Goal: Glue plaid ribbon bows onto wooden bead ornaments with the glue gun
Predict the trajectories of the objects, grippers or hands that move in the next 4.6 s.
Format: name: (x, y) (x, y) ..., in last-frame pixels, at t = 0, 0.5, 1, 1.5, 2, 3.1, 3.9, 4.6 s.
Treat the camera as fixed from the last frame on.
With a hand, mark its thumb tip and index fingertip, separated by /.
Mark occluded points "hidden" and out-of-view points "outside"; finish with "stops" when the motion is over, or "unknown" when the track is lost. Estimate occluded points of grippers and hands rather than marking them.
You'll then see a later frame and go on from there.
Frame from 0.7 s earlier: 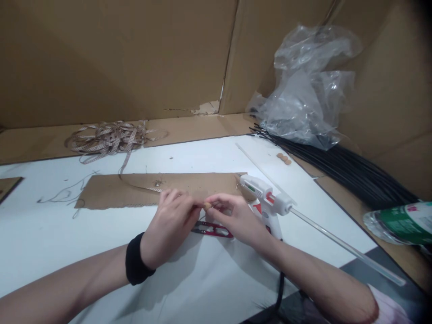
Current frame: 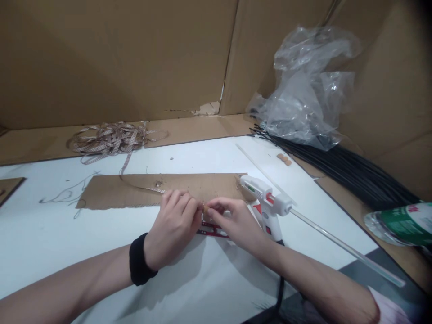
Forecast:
tan bow ornament with beads: (205, 210) (205, 211) (203, 207) (206, 197) (206, 192) (206, 199) (207, 200) (217, 188)
brown plaid ribbon: (159, 192) (159, 192) (159, 192) (159, 192) (159, 192) (159, 192) (159, 192) (214, 216)
left hand: (200, 207)/(200, 213) (200, 210)/(202, 215) (202, 214)/(202, 204) (191, 204)/(202, 200) (192, 204)/(201, 191) (194, 205)/(198, 190) (192, 200)/(196, 193) (203, 212)/(207, 214)
right hand: (208, 209)/(203, 214) (204, 213)/(204, 220) (211, 205)/(209, 212) (212, 209)/(209, 201) (217, 205)/(222, 204) (220, 216)/(234, 191) (214, 195)/(216, 192) (223, 192)/(228, 186)

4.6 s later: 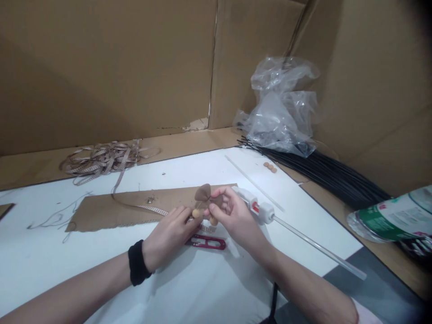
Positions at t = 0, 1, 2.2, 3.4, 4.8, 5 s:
tan bow ornament with beads: (204, 201) (201, 199) (198, 209) (192, 212) (192, 221) (191, 221)
brown plaid ribbon: (205, 229) (200, 205) (192, 212) (191, 207) (187, 207) (186, 208)
left hand: (194, 226)/(198, 227) (200, 210)/(199, 214) (194, 213)/(193, 221) (189, 199)/(199, 206) (191, 209)/(190, 199) (189, 208)/(189, 196)
right hand: (209, 204)/(215, 198) (207, 206)/(212, 201) (198, 215)/(207, 209) (205, 218)/(198, 220) (204, 230)/(192, 227) (203, 231)/(191, 227)

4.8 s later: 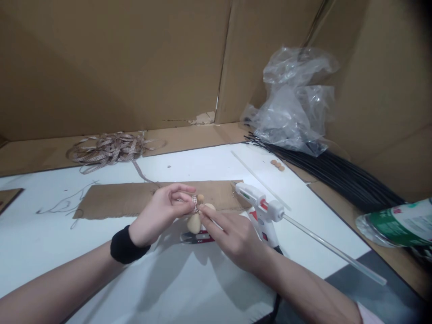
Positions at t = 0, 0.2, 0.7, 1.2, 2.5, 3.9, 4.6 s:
brown plaid ribbon: (194, 200) (194, 201) (196, 196) (199, 200) (198, 197) (203, 203) (199, 197)
left hand: (198, 203)/(196, 193) (196, 201)/(196, 189) (197, 207)/(195, 182) (203, 209)/(196, 205) (201, 210)/(199, 199) (198, 221)/(203, 199) (194, 213)/(198, 188)
right hand: (212, 224)/(199, 220) (211, 225)/(198, 220) (209, 219)/(202, 217) (211, 221)/(203, 216) (208, 218)/(207, 224) (205, 217)/(203, 222) (259, 233)/(266, 219)

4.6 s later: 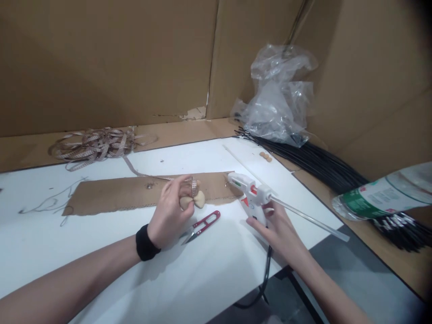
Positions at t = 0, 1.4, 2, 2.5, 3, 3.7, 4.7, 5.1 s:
white hot glue gun: (253, 193) (255, 222) (257, 222) (258, 223) (259, 224) (294, 196) (245, 183) (245, 183)
left hand: (189, 202)/(192, 178) (189, 201)/(189, 175) (187, 202)/(189, 176) (188, 200)/(190, 176) (188, 201)/(190, 176) (186, 197)/(179, 170) (190, 200)/(183, 179) (192, 206)/(187, 184)
right hand: (250, 216)/(256, 205) (245, 236)/(234, 236) (246, 239)/(240, 242) (246, 243)/(244, 247) (245, 242)/(245, 247) (272, 204)/(265, 206) (245, 235)/(250, 228) (199, 198)/(201, 191)

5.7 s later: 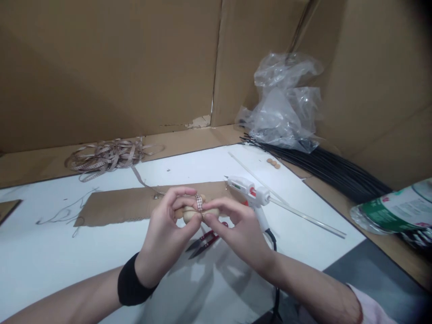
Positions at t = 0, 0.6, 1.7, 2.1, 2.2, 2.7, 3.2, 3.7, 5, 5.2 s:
tan bow ornament with beads: (200, 213) (200, 216) (207, 212) (206, 218) (204, 223) (204, 224) (202, 221) stops
brown plaid ribbon: (199, 203) (202, 205) (211, 204) (205, 207) stops
left hand: (202, 213)/(196, 194) (203, 212)/(197, 196) (202, 211)/(200, 187) (196, 219)/(200, 227) (192, 220)/(198, 233) (202, 216)/(200, 232) (200, 217)/(199, 225) (202, 216)/(203, 224) (201, 223)/(202, 222) (201, 222)/(201, 222)
right hand: (206, 217)/(203, 210) (203, 216)/(208, 213) (209, 221)/(218, 216) (209, 222)/(212, 219) (208, 227)/(209, 222) (209, 227)/(208, 223) (205, 225)/(208, 215) (208, 225)/(208, 215) (204, 236)/(207, 215) (205, 229)/(207, 216)

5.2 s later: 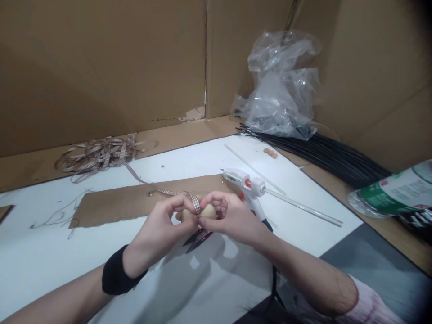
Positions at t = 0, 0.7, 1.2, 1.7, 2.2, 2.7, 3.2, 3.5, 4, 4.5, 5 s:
white hot glue gun: (247, 186) (247, 186) (247, 186) (247, 186) (247, 186) (247, 186) (247, 186) (248, 187) (278, 202) (261, 239) (259, 239)
tan bow ornament with beads: (198, 215) (199, 214) (198, 215) (197, 214) (198, 213) (199, 213) (190, 203) (190, 204) (189, 201) (192, 203) (193, 204)
brown plaid ribbon: (196, 204) (198, 203) (199, 202) (200, 203) (199, 202) (201, 204) (188, 191) (187, 192) (186, 192) (189, 189) (190, 190)
left hand: (194, 218)/(194, 218) (194, 216)/(196, 215) (194, 218)/(197, 215) (199, 220)/(199, 212) (199, 214)/(199, 216) (196, 216)/(199, 212) (190, 206)/(187, 201) (192, 204)/(188, 202) (189, 202)/(186, 201) (189, 202)/(190, 197) (191, 203)/(190, 198)
right hand: (199, 225)/(201, 211) (201, 218)/(203, 208) (202, 221)/(204, 210) (201, 222)/(204, 209) (203, 219)/(206, 209) (203, 221)/(206, 206) (262, 225)/(271, 229) (248, 204)/(255, 193) (260, 216)/(255, 204) (247, 255)/(235, 237) (247, 258)/(234, 243)

